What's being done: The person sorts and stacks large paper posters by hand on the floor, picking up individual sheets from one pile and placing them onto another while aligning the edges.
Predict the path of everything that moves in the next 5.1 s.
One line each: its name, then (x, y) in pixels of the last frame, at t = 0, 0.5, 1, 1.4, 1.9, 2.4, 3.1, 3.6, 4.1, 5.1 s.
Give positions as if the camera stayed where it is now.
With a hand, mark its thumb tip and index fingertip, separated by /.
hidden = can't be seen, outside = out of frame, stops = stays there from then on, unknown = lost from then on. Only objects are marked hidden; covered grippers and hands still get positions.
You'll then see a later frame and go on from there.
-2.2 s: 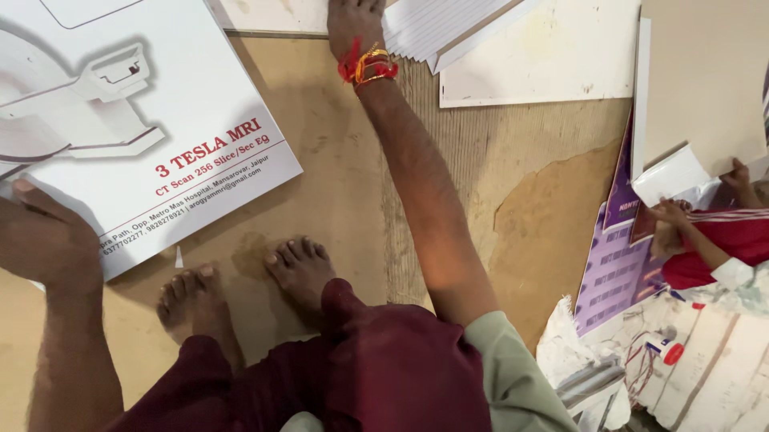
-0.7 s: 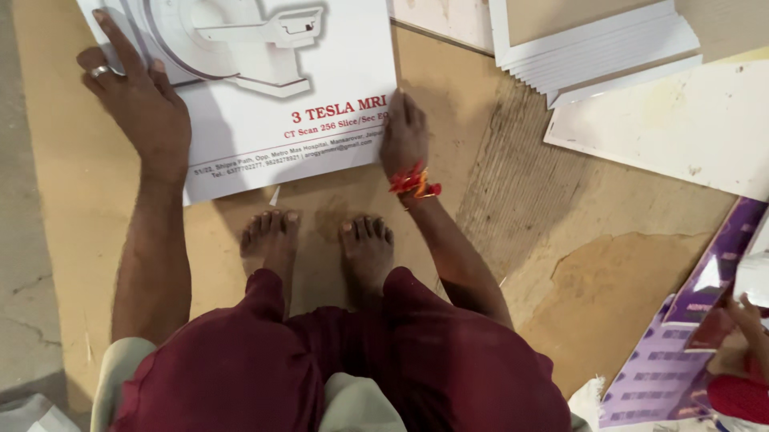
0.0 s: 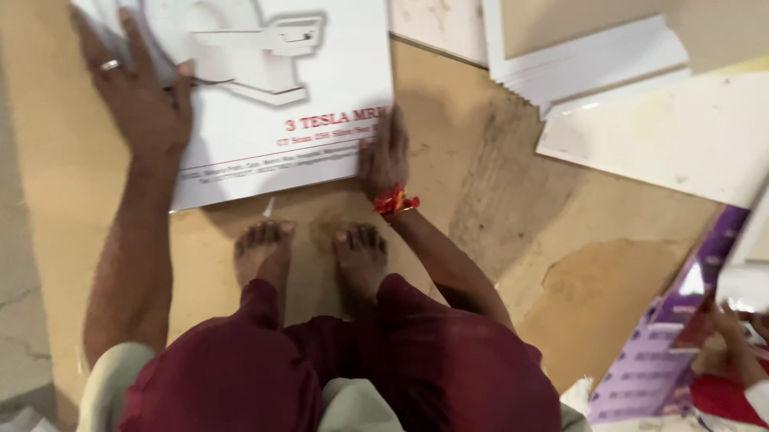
white MRI poster with brown back: (258, 58) (247, 45) (247, 45) hidden hidden hidden hidden hidden hidden hidden
white MRI poster with brown back: (589, 18) (603, 0) outside (244, 31) (248, 36) (264, 33) (264, 33) hidden hidden hidden
white MRI poster with brown back: hidden hidden hidden outside outside outside outside (226, 27) (218, 62) outside
left hand: (184, 77)/(124, 22) (198, 64)/(128, 15) (169, 56)/(122, 15) (86, 4)/outside (121, 36)/outside (183, 33)/outside (208, 34)/outside outside (120, 1)/outside outside
right hand: (365, 138)/(388, 108) (344, 252)/(343, 238) (340, 138)/(334, 109) (382, 104)/(381, 82) (375, 114)/(387, 87) (458, 55)/(511, 21) (437, 75)/(425, 29) (383, 141)/(385, 127) (377, 159)/(395, 131) (347, 127)/(376, 92)

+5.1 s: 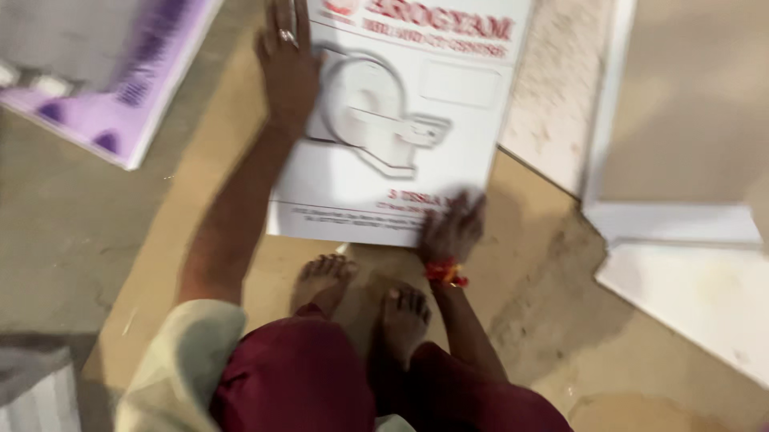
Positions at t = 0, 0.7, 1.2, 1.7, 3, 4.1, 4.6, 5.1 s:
stack of white Arogyam MRI posters: (390, 114) (366, 105) (359, 109) (384, 109) (423, 131) (392, 120) stops
white MRI poster with brown back: (390, 114) (397, 107) (388, 114) (411, 117) (435, 136) (392, 120) stops
left hand: (331, 56)/(299, 12) (333, 12)/outside (327, 179)/(303, 101) (294, 246)/(281, 168) (353, 181)/(353, 112) unknown
right hand: (431, 212)/(467, 193) (411, 237)/(469, 199) (411, 251)/(442, 204) (416, 250)/(452, 207) (529, 178)/(585, 167) (468, 87)/(514, 39) unknown

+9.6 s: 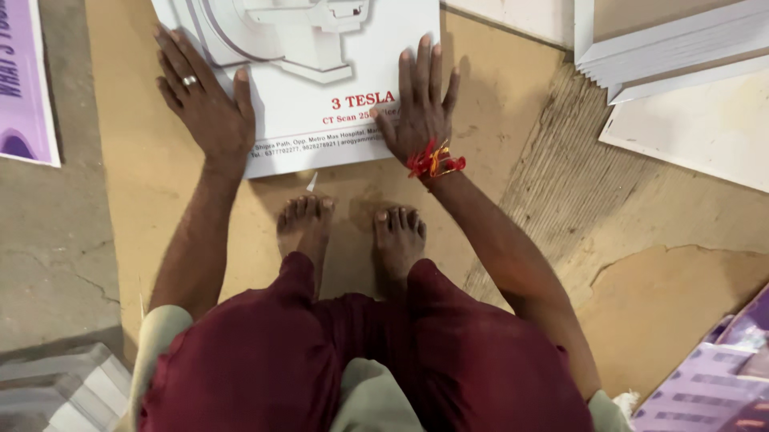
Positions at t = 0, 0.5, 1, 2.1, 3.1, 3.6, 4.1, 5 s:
stack of white Arogyam MRI posters: (306, 42) (306, 42) (306, 42) (306, 42) (306, 42) (292, 24) (303, 14) outside
left hand: (244, 69)/(178, 37) (326, 217)/(322, 200) (333, 216)/(322, 201) (330, 214)/(317, 198) (326, 212)/(324, 196) (188, 33)/(109, 2) (206, 22)/outside (133, 7)/outside
right hand: (375, 106)/(414, 54) (387, 230)/(390, 217) (391, 232)/(392, 218) (386, 229)/(389, 215) (387, 224)/(388, 209) (413, 71)/(430, 38) (413, 69)/(429, 33) (434, 32)/(456, 17)

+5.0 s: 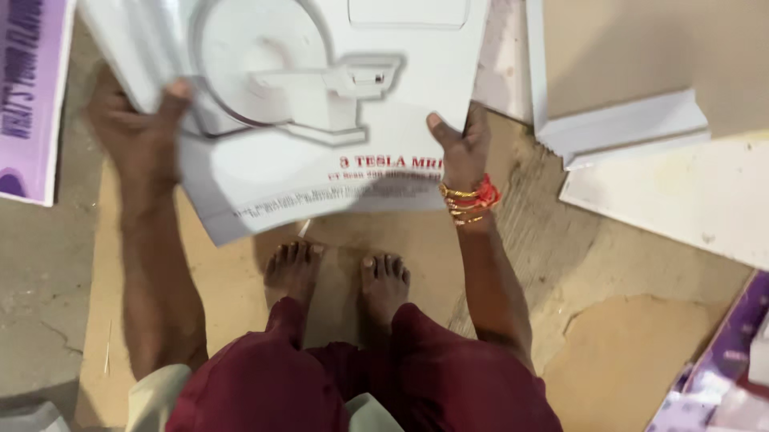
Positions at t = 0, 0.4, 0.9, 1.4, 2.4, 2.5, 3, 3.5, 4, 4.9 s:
stack of white Arogyam MRI posters: (306, 78) (355, 102) outside (341, 22) (313, 91) (317, 83) (329, 69) (330, 73) (336, 101) (337, 81)
left hand: (182, 91)/(149, 76) (127, 21)/outside (158, 26)/outside (213, 61)/(186, 15) (255, 95)/(213, 87) (257, 96)/(212, 89) outside outside (287, 90)/(233, 26) (295, 165)/(261, 116)
right hand: (429, 115)/(446, 104) (514, 76)/(541, 43) (498, 57)/(531, 25) (453, 98)/(469, 79) (391, 118)/(408, 106) (392, 116)/(405, 106) (407, 112)/(421, 104) (410, 122)/(422, 113) (413, 132)/(423, 124) (404, 5)/outside

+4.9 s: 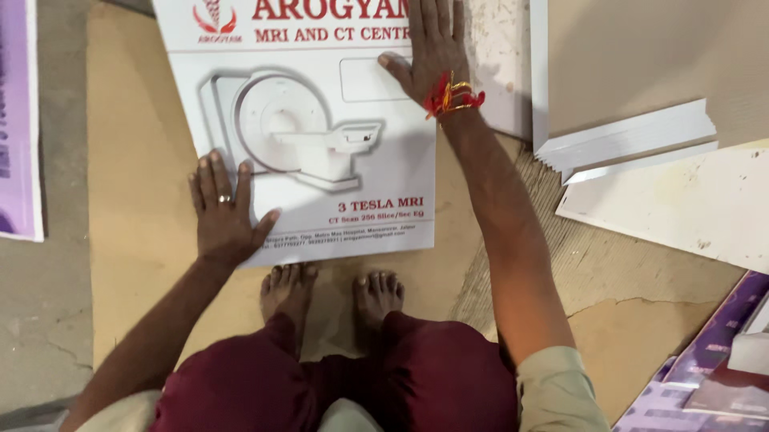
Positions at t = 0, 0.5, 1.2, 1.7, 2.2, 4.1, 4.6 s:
stack of white Arogyam MRI posters: (310, 126) (310, 126) (310, 126) (310, 126) (310, 126) (334, 185) (363, 173)
left hand: (278, 210)/(243, 163) (269, 210)/(231, 165) (350, 240)/(335, 200) (339, 258)/(325, 219) (321, 243)/(294, 192) unknown
right hand: (381, 59)/outside (369, 172)/(403, 120) (338, 225)/(364, 182) (339, 233)/(363, 196) (365, 216)/(394, 180) (385, 168)/(423, 134) (409, 162)/(448, 131)

